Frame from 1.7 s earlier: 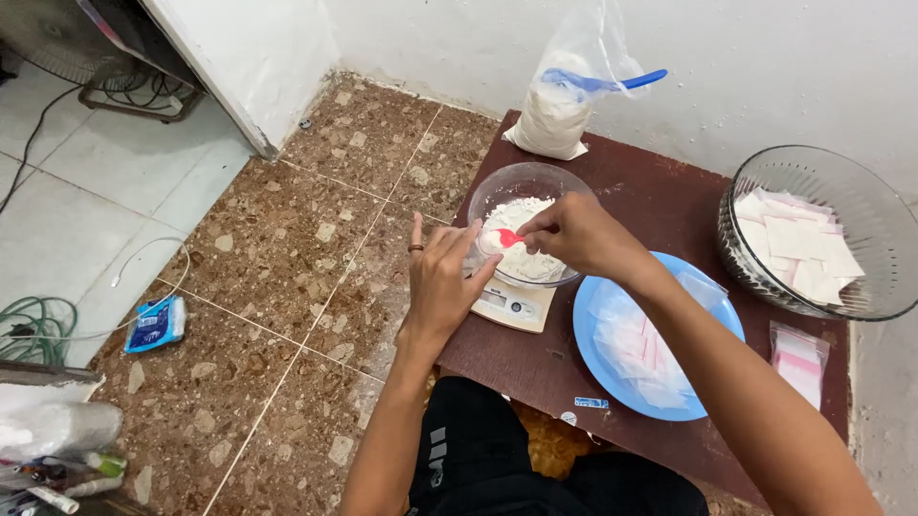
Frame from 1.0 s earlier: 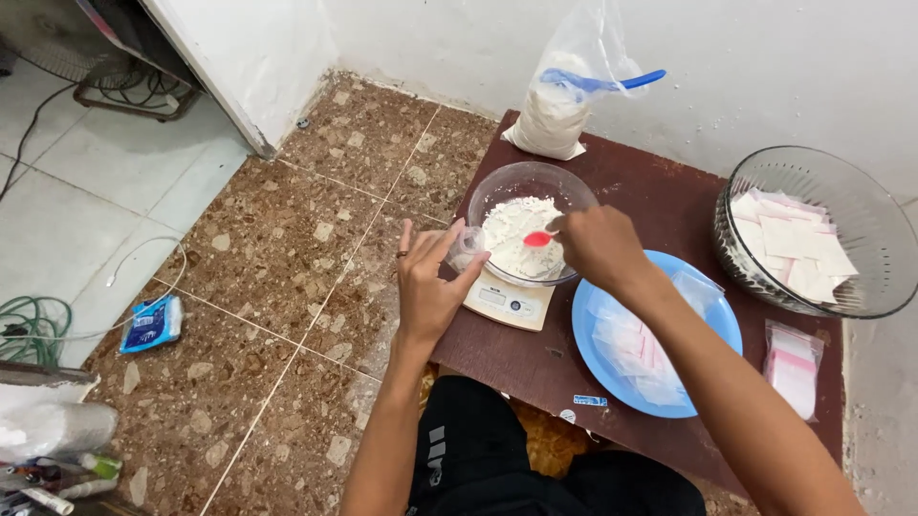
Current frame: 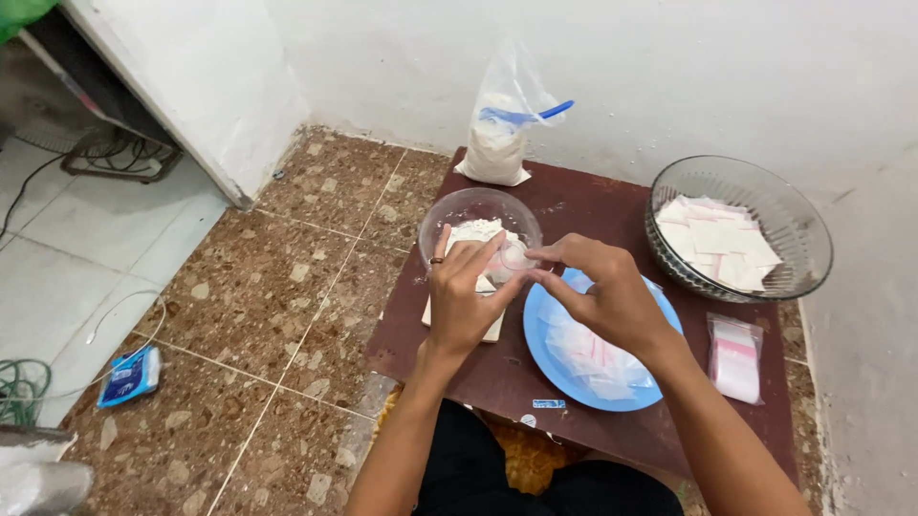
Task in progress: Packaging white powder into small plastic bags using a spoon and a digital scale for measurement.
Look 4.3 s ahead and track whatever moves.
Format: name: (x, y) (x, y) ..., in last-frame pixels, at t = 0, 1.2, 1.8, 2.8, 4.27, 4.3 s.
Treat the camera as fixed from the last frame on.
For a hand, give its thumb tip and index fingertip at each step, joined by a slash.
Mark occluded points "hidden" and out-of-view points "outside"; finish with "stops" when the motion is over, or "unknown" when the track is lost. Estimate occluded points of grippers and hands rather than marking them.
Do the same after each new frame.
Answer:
small clear zip bag: (511, 262) (652, 223) (668, 193) (680, 187) stops
left hand: (528, 275)/(505, 233) (638, 211)/(638, 210) (668, 180)/(666, 183) (686, 206)/(684, 189) (704, 211)/(695, 194) (704, 210)/(696, 194)
right hand: (533, 276)/(527, 256) (673, 214)/(670, 210) (681, 191)/(684, 191) (706, 182)/(707, 182) (717, 174)/(711, 175) (718, 173)/(711, 174)

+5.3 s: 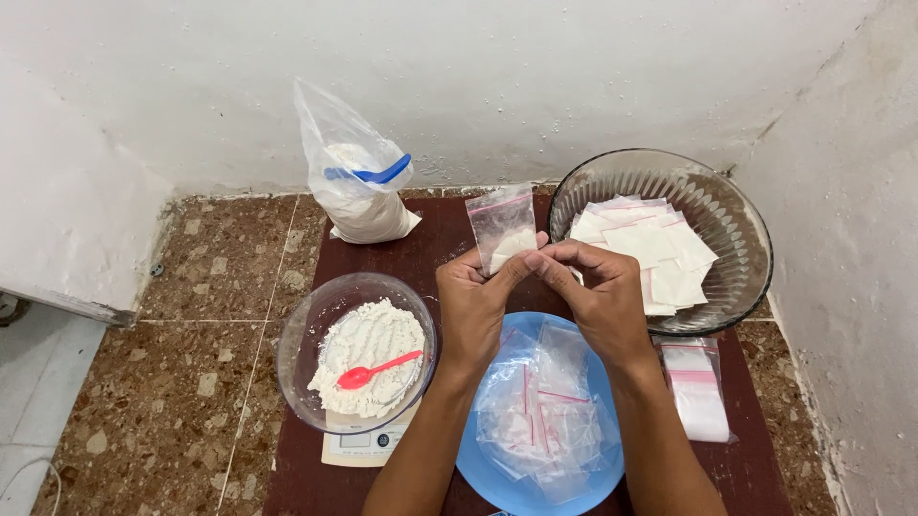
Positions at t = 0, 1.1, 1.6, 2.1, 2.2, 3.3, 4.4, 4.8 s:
small clear zip bag: (503, 229) (510, 234) (516, 242) (519, 239) (516, 244) (498, 265) (499, 268) (492, 274)
left hand: (549, 249)/(540, 238) (540, 259)/(533, 243) (525, 257)/(518, 241) (535, 267)/(525, 244) (537, 263)/(527, 245) (538, 264)/(526, 263) (520, 254)/(520, 244) (527, 258)/(513, 251)
right hand: (531, 261)/(527, 261) (525, 270)/(520, 279) (528, 283)/(526, 292) (525, 269)/(517, 276) (515, 276)/(511, 278) (502, 298)/(498, 307) (500, 296)/(499, 306) (492, 310)/(494, 320)

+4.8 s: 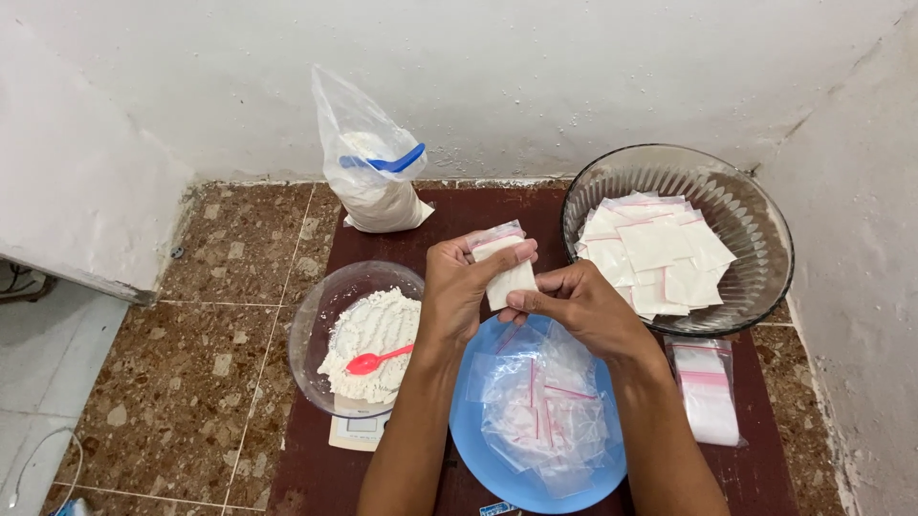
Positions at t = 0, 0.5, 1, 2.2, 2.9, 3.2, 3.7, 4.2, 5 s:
small clear zip bag: (503, 265) (512, 260) (526, 275) (517, 274) (524, 284) (505, 330) (486, 385) (510, 415) (523, 431)
left hand: (540, 251)/(526, 243) (508, 225)/(531, 214) (525, 248)/(550, 234) (546, 267)/(542, 251) (524, 257)/(545, 263) (499, 299)/(526, 298) (461, 359)/(492, 334) (490, 394)/(516, 365) (511, 399)/(528, 380)
right hand: (503, 302)/(504, 312) (509, 291)/(510, 302) (526, 265)/(515, 274) (507, 305)/(505, 312) (515, 315)/(510, 322) (508, 370)/(504, 382) (535, 449)/(521, 449) (573, 412)/(567, 409) (526, 420)/(531, 419)

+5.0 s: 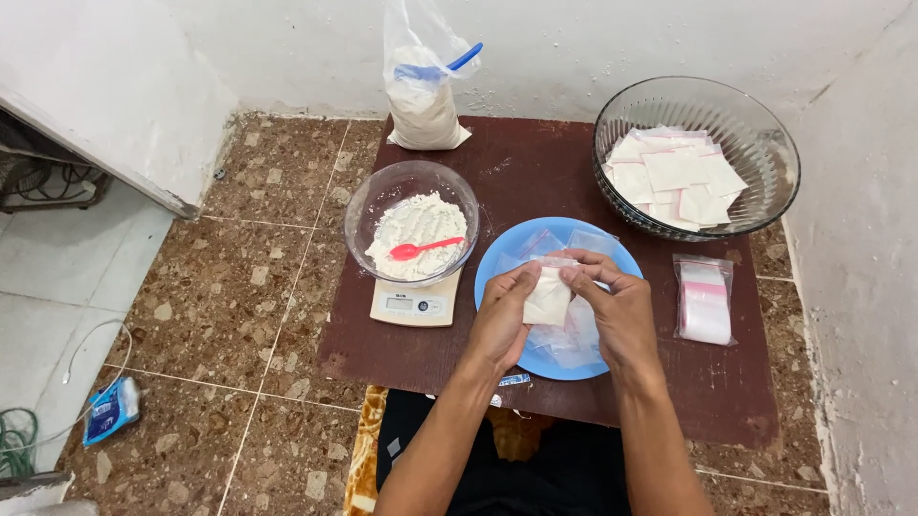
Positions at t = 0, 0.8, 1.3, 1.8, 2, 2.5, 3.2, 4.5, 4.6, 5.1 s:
small clear zip bag: (549, 291) (551, 295) (549, 299) (544, 294) (545, 294) (546, 294) (554, 289) (558, 280) (558, 283) (626, 227)
left hand: (541, 268)/(554, 260) (541, 269)/(556, 265) (539, 270)/(558, 271) (530, 265)/(550, 265) (533, 265)/(551, 263) (534, 267)/(552, 262) (500, 251)/(565, 249) (550, 252)/(564, 244) (551, 254)/(565, 247) (546, 259)/(557, 241)
right hand: (556, 271)/(558, 275) (570, 282)/(572, 283) (558, 282)/(569, 268) (526, 310)/(548, 287) (542, 292)/(553, 285) (540, 311)/(559, 281) (614, 278)/(580, 267) (594, 277)/(582, 274) (583, 278)/(576, 273) (624, 222)/(628, 219)

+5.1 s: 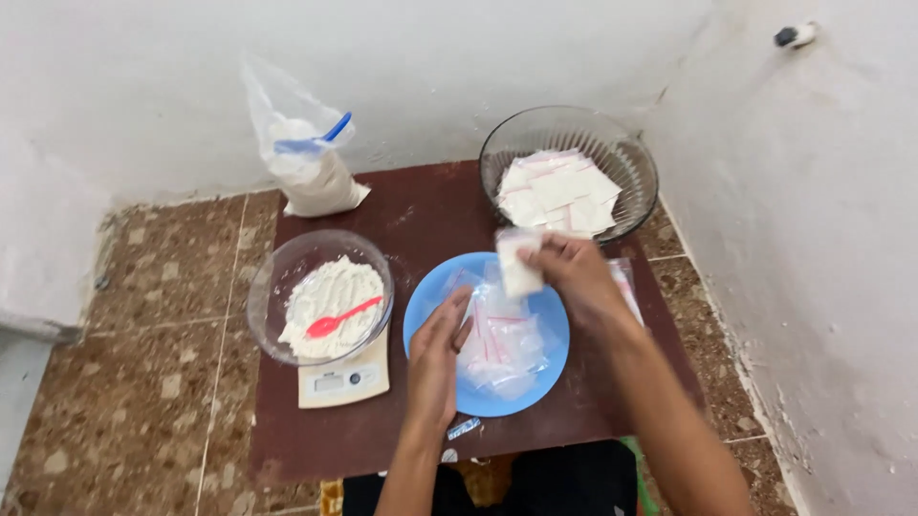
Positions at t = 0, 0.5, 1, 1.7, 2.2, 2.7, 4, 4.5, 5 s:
small clear zip bag: (519, 261) (586, 195) (590, 217) stops
left hand: (455, 309)/(464, 286) (440, 326)/(456, 305) (438, 328)/(455, 307) (438, 342)/(443, 315) (440, 349)/(441, 325) (458, 337)/(456, 332) (469, 331)/(462, 329) (455, 338)/(456, 342) (476, 346)/(445, 304)
right hand: (519, 255)/(523, 250) (582, 185)/(604, 183) (584, 158)/(595, 147) (478, 363)/(471, 340) (478, 354)/(479, 347) (478, 336)/(470, 334) (466, 342)/(473, 342) (467, 338)/(472, 340) (474, 327)/(479, 328)

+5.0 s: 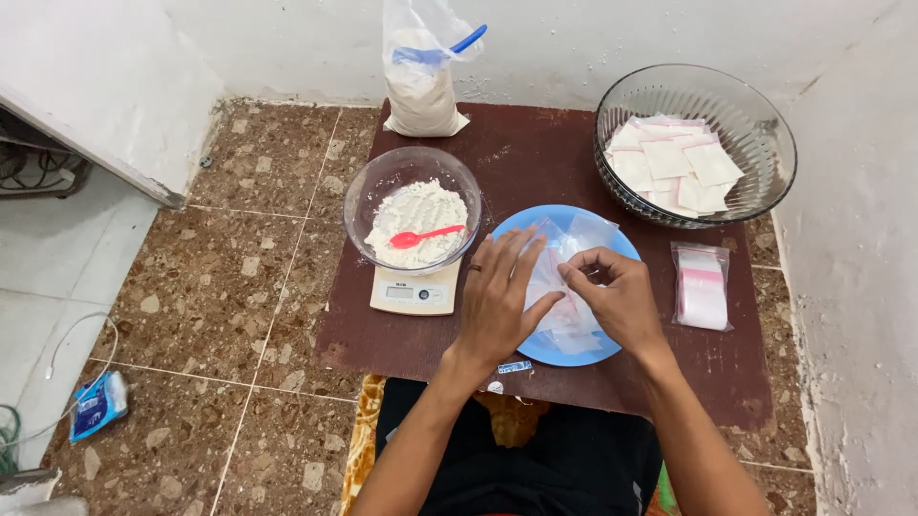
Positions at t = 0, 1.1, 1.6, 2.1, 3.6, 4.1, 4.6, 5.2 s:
small red plastic spoon: (423, 235) (423, 235) (426, 234) (433, 239) (426, 242) (412, 236) (421, 207) (423, 247)
small clear zip bag: (552, 277) (537, 264) (379, 253) (336, 263) (334, 262) (336, 265) stops
left hand: (561, 288)/(545, 237) (542, 280)/(534, 251) (394, 267)/(356, 234) (341, 271)/(305, 246) (338, 270)/(303, 243) (341, 272)/(306, 248) (341, 273)/(307, 249) (337, 277)/(307, 256)
right hand: (560, 271)/(564, 273) (538, 273)/(533, 264) (439, 238)/(436, 229) (429, 236)/(431, 230) (414, 241)/(419, 232) (403, 238)/(404, 235) (419, 205)/(423, 202) (417, 239)/(418, 241)

